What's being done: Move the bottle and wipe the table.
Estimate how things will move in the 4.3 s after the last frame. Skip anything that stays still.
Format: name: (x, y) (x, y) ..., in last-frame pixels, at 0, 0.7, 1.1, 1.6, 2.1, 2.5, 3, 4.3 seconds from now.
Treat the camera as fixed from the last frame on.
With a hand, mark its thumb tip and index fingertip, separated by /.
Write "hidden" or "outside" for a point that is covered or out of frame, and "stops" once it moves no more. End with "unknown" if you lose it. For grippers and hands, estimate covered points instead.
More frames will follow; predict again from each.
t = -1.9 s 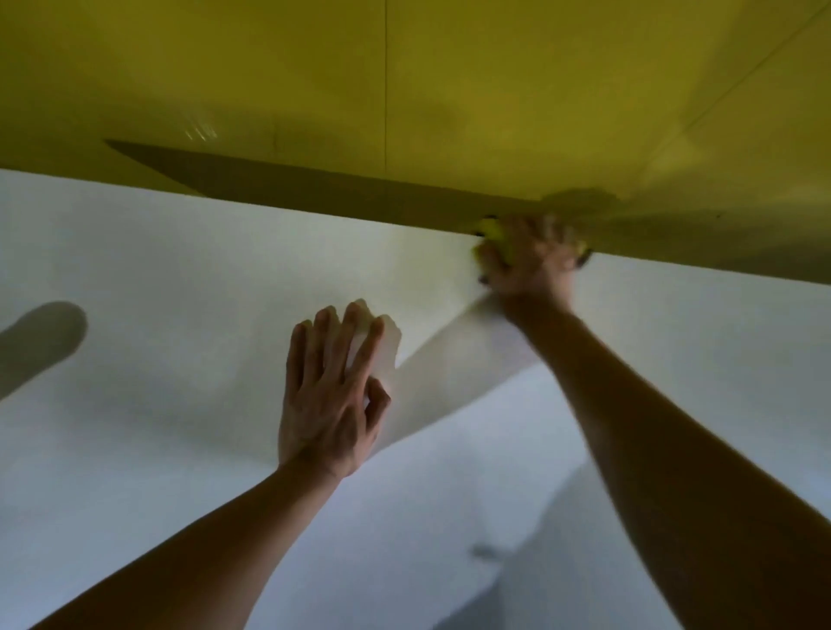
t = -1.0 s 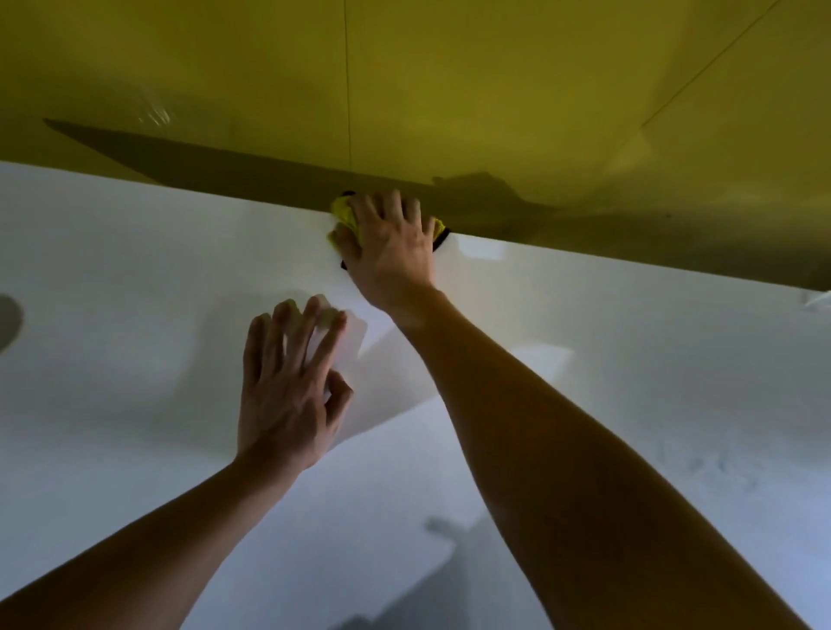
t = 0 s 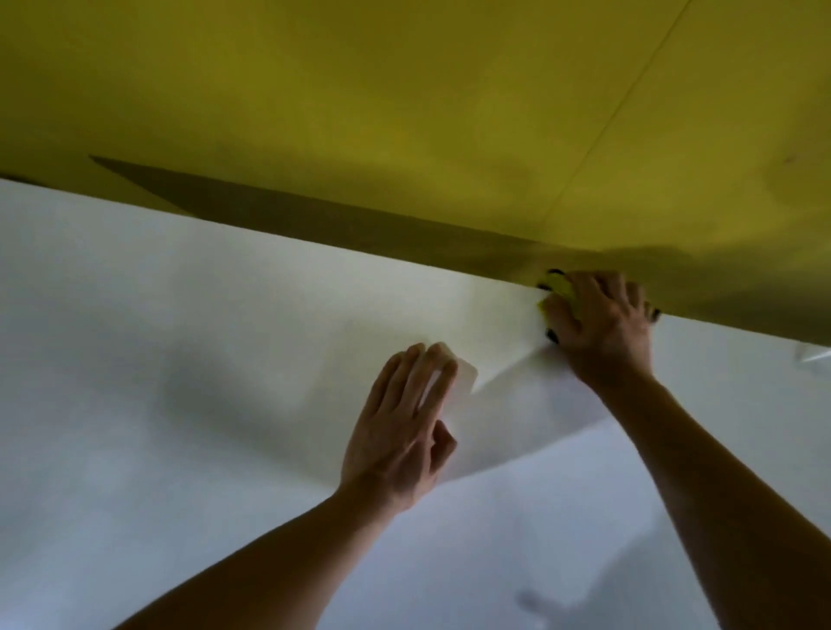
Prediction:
yellow cloth with black trim: (591, 304) (617, 309) (492, 281) (598, 308) (736, 334) (625, 313) (753, 338) outside
left hand: (438, 421)/(447, 360) (434, 417)/(444, 358) (438, 416)/(445, 356) (437, 414)/(447, 354) (436, 416)/(447, 356) (490, 421)/(482, 365) (737, 489)/(736, 426) (745, 487)/(759, 424)
right hand: (553, 302)/(566, 279) (576, 305)/(588, 288) (450, 279)/(466, 257) (555, 298)/(570, 286) (694, 318)/(706, 319) (586, 315)/(596, 287) (709, 330)/(719, 309) outside

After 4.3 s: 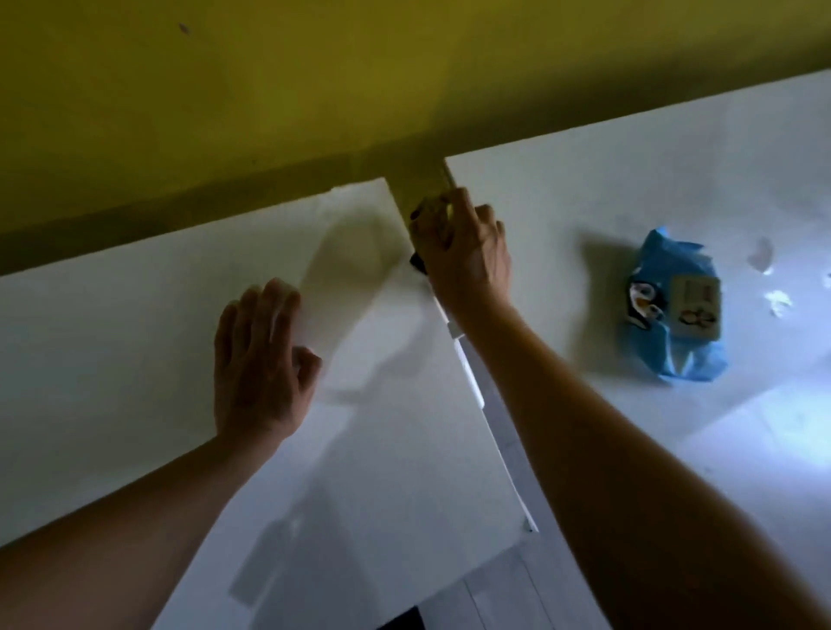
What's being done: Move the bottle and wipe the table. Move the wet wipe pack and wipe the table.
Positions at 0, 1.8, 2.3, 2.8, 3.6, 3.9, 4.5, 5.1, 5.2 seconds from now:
yellow cloth with black trim: (436, 231) hidden (636, 401) (602, 421) (651, 296) (551, 321) (552, 268) (561, 210) (523, 222)
left hand: (299, 346)/(286, 290) (760, 364)/(764, 306) (563, 447)/(548, 409) (524, 456)/(530, 412) (580, 500)/(596, 460) (601, 490)/(591, 465) (576, 368)/(558, 335) (549, 315)/(533, 283) (546, 318)/(530, 281)

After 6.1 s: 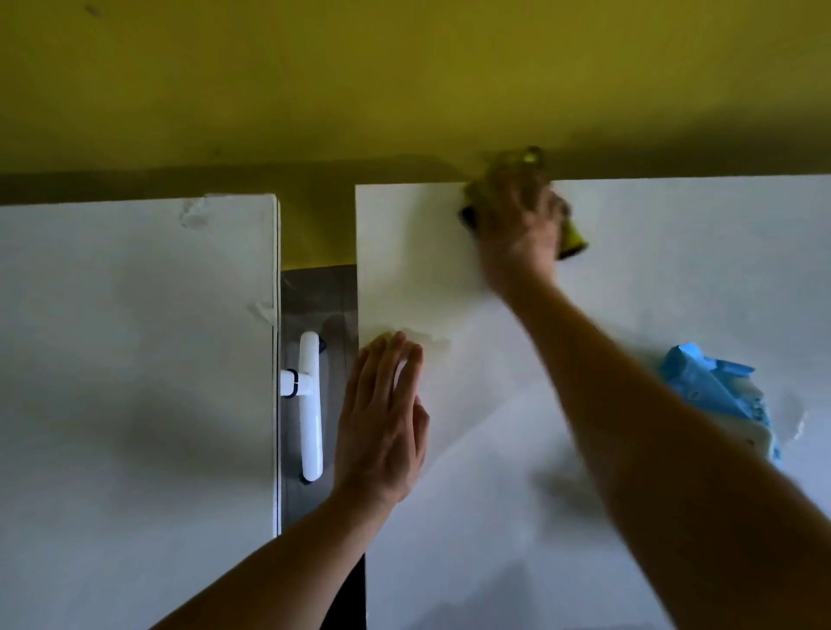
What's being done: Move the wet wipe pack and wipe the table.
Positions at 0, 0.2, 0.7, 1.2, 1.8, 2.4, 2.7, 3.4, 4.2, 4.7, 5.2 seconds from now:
yellow cloth with black trim: (522, 208) (562, 220) (600, 271) (536, 319) (494, 511) (549, 581) (651, 539) (666, 534) (793, 443) (763, 391) (591, 331)
blue wet wipe pack with penguin print: (722, 394) (722, 394) (722, 394) (722, 394) (722, 394) (455, 358) (417, 378) (415, 392) stops
left hand: (413, 392)/(411, 345) (408, 393)/(409, 344) (402, 393)/(406, 347) (383, 395)/(390, 352) (666, 569)/(683, 481) (470, 475)/(493, 425) (417, 501)/(436, 455) (492, 556)/(491, 506) (485, 535)/(485, 485) (541, 499)/(541, 445) (540, 474)/(520, 414)
right hand: (472, 207)/(485, 173) (519, 205)/(545, 174) (564, 258)/(586, 225) (485, 317)/(508, 277) (472, 572)/(473, 535) outside/(505, 564) (594, 558)/(609, 507) (608, 542)/(637, 499) (760, 415)/(796, 385) (725, 373)/(754, 339) (550, 351)/(544, 308)

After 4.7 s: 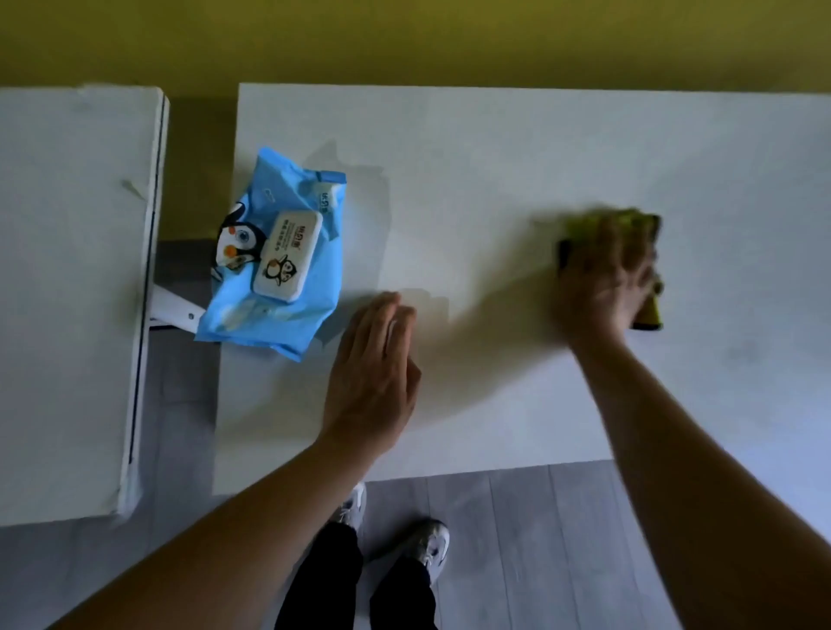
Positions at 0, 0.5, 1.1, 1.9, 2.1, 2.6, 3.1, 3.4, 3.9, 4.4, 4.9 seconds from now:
yellow cloth with black trim: (612, 264) (452, 206) (417, 185) (484, 135) (608, 130) (470, 108) (372, 125) (585, 122) (447, 100) (400, 153) (519, 193)
left hand: (399, 355)/(402, 308) (399, 334)/(384, 282) (406, 329)/(395, 278) (426, 277)/(417, 227) (426, 276)/(417, 225) (424, 274)/(415, 226) (422, 277)/(407, 235) (425, 272)/(418, 225) (425, 272)/(419, 225) (407, 282)/(399, 250) (377, 360)/(368, 309)
right hand: (578, 248)/(604, 217) (412, 222)/(411, 187) (371, 206)/(374, 166) (444, 145)/(460, 111) (576, 106)/(604, 90) (432, 112)/(443, 83) (329, 147)/(329, 110) (547, 106)/(573, 83) (409, 110)/(417, 80) (361, 173)/(362, 137) (478, 200)/(498, 163)

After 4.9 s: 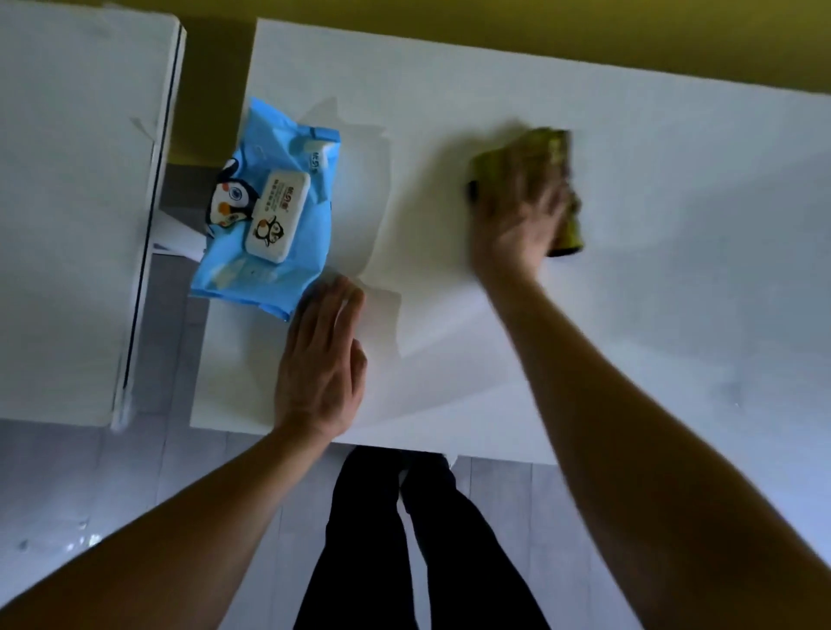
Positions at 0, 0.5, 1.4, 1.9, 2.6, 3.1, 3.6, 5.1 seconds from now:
yellow cloth with black trim: (527, 188) (591, 270) (489, 399) outside outside (817, 357) (655, 272) (792, 178)
left hand: (349, 338)/(349, 287) (350, 335)/(350, 285) (394, 354)/(412, 316) (573, 321)/(581, 273) (567, 313)/(572, 265) (557, 308)/(559, 261) (552, 305)/(543, 253) (554, 172)/(549, 124)
right hand: (481, 190)/(512, 151) (553, 253)/(591, 225) (435, 410)/(455, 367) outside (830, 395)/outside (769, 339)/(827, 312) (601, 283)/(625, 243) (762, 159)/(803, 127)

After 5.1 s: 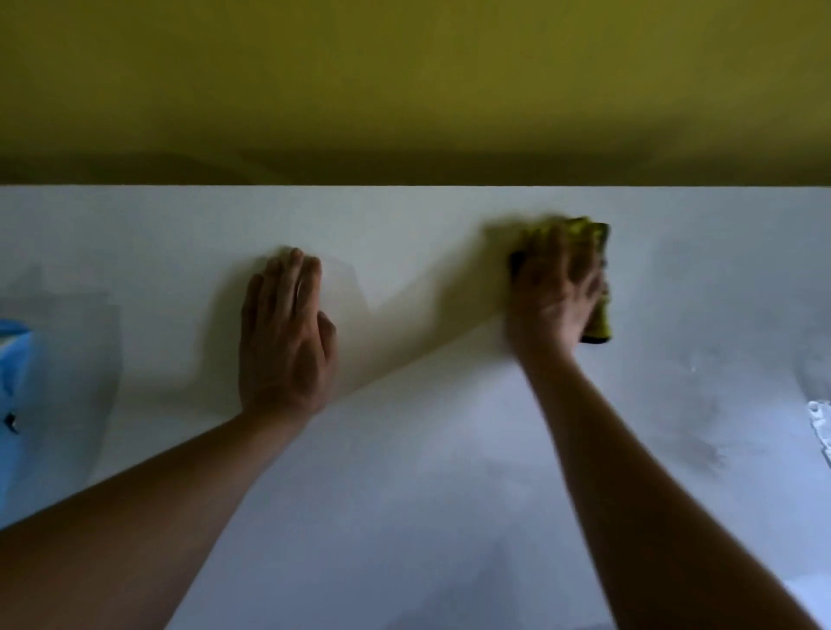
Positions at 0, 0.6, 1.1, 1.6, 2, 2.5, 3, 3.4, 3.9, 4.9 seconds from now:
yellow cloth with black trim: (564, 274) (529, 207) (411, 235) (399, 296) (584, 350) (535, 451) (574, 550) (768, 534) (797, 473) (613, 405)
left hand: (317, 312)/(306, 260) (316, 312)/(301, 254) (316, 311)/(300, 257) (319, 306)/(299, 253) (314, 306)/(301, 254) (338, 336)/(339, 285) (495, 444)/(499, 391) (515, 437)/(502, 397) (555, 401)/(552, 348) (543, 387)/(531, 342)
right hand: (532, 260)/(561, 225) (493, 188)/(516, 162) (364, 258)/(375, 216) (350, 314)/(366, 273) (546, 331)/(580, 303) (476, 459)/(508, 416) (518, 567)/(544, 515) (723, 506)/(771, 482) (764, 449)/(795, 421) (566, 418)/(584, 371)

